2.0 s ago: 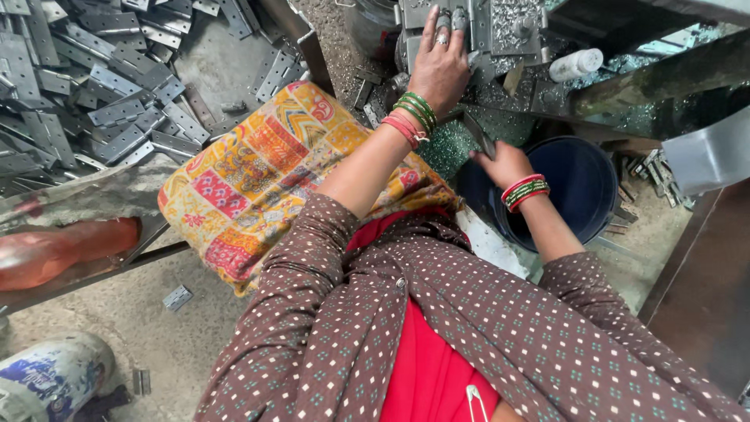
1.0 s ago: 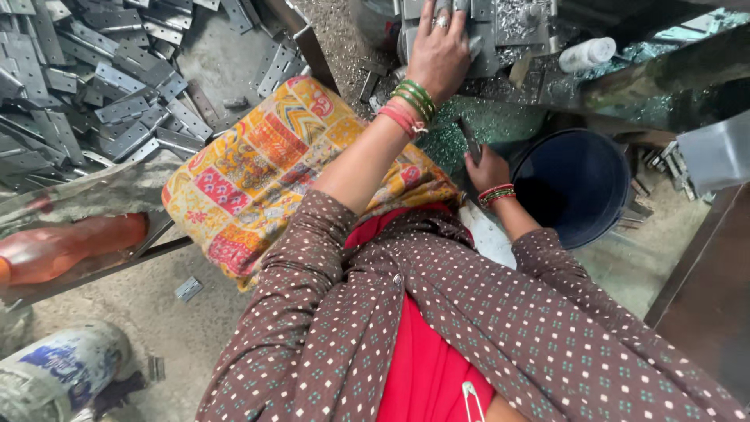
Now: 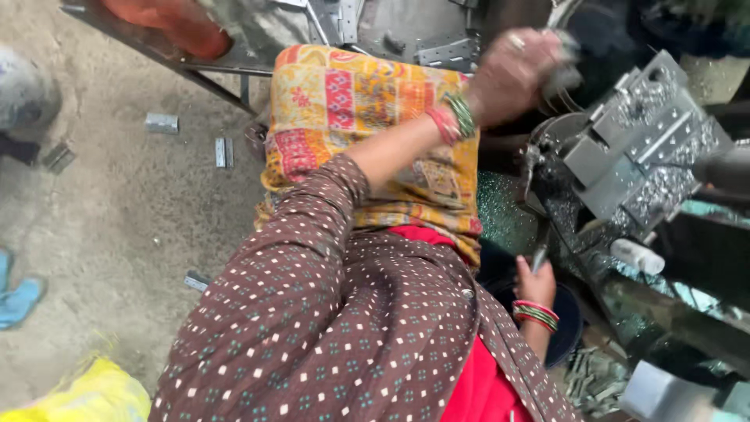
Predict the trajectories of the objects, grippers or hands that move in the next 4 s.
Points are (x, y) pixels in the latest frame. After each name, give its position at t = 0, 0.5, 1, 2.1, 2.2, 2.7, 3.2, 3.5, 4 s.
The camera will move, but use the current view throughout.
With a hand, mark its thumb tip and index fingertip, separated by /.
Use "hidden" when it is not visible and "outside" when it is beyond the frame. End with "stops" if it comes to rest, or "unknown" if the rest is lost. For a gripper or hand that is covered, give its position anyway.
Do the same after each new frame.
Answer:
metal machine lever handle: (540, 252) (557, 244) (559, 236) (546, 238) (546, 237) (528, 238) (531, 231) (544, 236) (540, 237)
steel hinge: hidden hidden hidden (631, 172) (632, 172) (625, 160) (633, 152) stops
right hand: (515, 256)/(524, 263) (535, 256)/(540, 265) (543, 246)/(551, 256) (531, 248)/(544, 258) (529, 248)/(539, 258) (518, 245)/(530, 251) (515, 241)/(526, 244) (526, 248)/(537, 259) (523, 247)/(533, 257)

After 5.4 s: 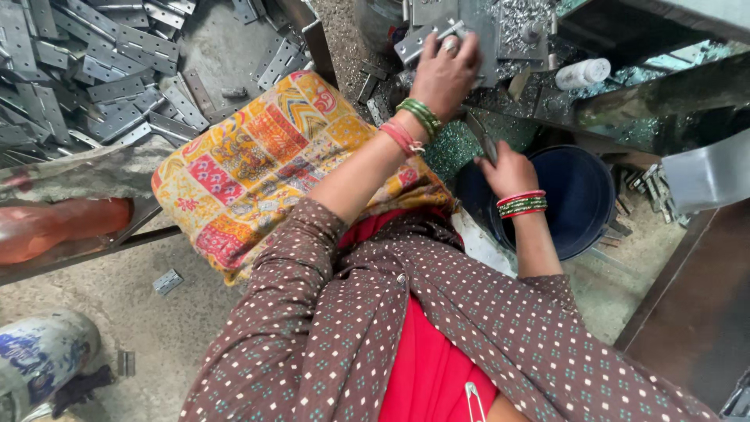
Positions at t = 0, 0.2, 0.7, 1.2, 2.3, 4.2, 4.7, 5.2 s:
metal machine lever handle: (484, 140) (484, 137) (482, 139) (465, 150) (465, 150) (481, 136) (471, 132) (475, 128)
steel hinge: (429, 40) (445, 38) (475, 36) (472, 32) (471, 16) hidden hidden hidden
left hand: (477, 70)/(479, 47) (449, 62)/(432, 25) (481, 72)/(466, 43) (474, 65)/(466, 40) (468, 44)/(464, 23) unknown
right hand: (477, 161)/(499, 156) (476, 162)/(499, 156) (475, 160)/(498, 158) (463, 165)/(478, 158) (462, 163)/(475, 158) (473, 161)/(486, 160) (463, 153)/(483, 147) (469, 152)/(491, 146)

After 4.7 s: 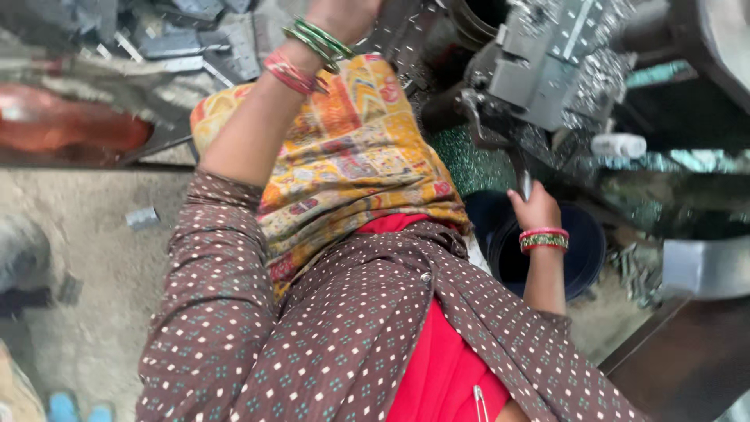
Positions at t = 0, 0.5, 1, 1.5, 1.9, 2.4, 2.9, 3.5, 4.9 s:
steel hinge: hidden hidden (535, 79) (593, 72) (535, 84) (563, 75) (560, 70) (560, 68) (560, 59)

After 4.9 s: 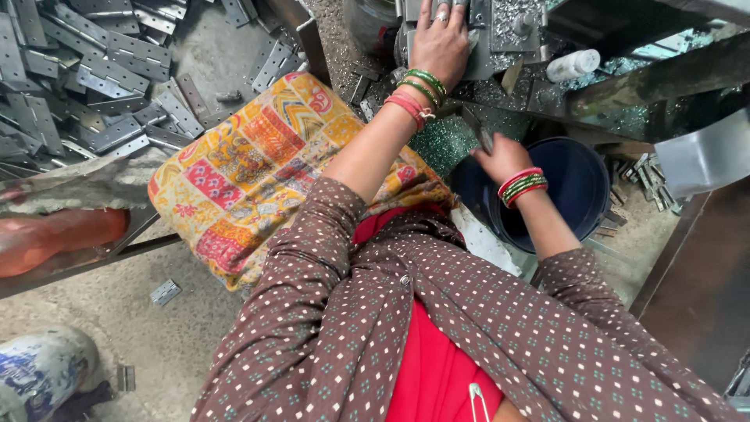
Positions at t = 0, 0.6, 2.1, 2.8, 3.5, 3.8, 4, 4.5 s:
metal machine lever handle: (479, 130) (477, 134) (479, 148) (479, 148) (468, 146) (462, 147) (477, 133) (463, 144)
steel hinge: (462, 14) (460, 13) (450, 37) (465, 39) (459, 21) (457, 24) (459, 8) (457, 17)
left hand: (459, 40)/(457, 17) (460, 39)/(456, 25) (438, 55)/(438, 24) (455, 62)/(453, 37) (456, 46)/(451, 22) (455, 52)/(450, 27) (451, 42)/(448, 23) (460, 39)/(450, 27)
right hand: (470, 157)/(490, 154) (470, 161)/(489, 160) (522, 139)/(526, 134) (493, 149)/(501, 146) (464, 163)/(482, 164) (457, 163)/(472, 160) (470, 162)/(491, 160) (461, 159)/(475, 159)

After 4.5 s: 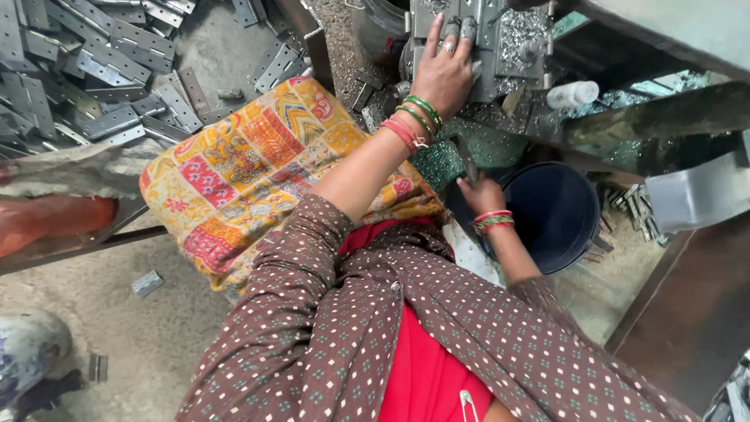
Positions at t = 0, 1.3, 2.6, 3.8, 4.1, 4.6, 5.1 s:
metal machine lever handle: (466, 161) (462, 152) (468, 143) (456, 159) (458, 158) (470, 146) (468, 151)
steel hinge: hidden hidden (428, 50) (459, 62) (463, 48) (463, 33) (462, 35)
left hand: (474, 61)/(465, 49) (232, 25)/(233, 29) (428, 95)/(436, 68) (453, 88)/(455, 66) (454, 69)/(455, 51) (453, 62)/(451, 48) (454, 59)/(452, 39)

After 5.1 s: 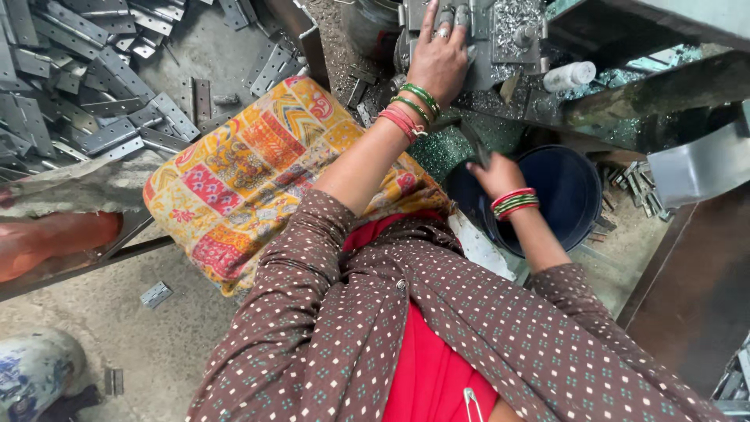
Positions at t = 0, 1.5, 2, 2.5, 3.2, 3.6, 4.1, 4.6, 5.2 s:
metal machine lever handle: (476, 144) (474, 145) (477, 148) (472, 144) (455, 150) (467, 149) (471, 141) (457, 154) (452, 149)
steel hinge: (466, 23) (472, 60) (481, 41) (445, 39) (461, 37) (467, 25) (461, 22) (462, 37) (444, 5)
left hand: (459, 49)/(456, 28) (460, 98)/(460, 88) (495, 72)/(496, 67) (455, 79)/(429, 39) (456, 78)/(452, 54) (462, 53)/(461, 23) (457, 56)/(450, 32) (463, 59)/(456, 42) (451, 46)/(448, 39)
right hand: (469, 164)/(486, 165) (468, 166)/(488, 167) (467, 164)/(483, 167) (466, 165)/(483, 167) (449, 167)/(462, 168) (464, 169)/(478, 172) (462, 167)/(479, 168) (454, 169)/(467, 170) (447, 160)/(458, 158)

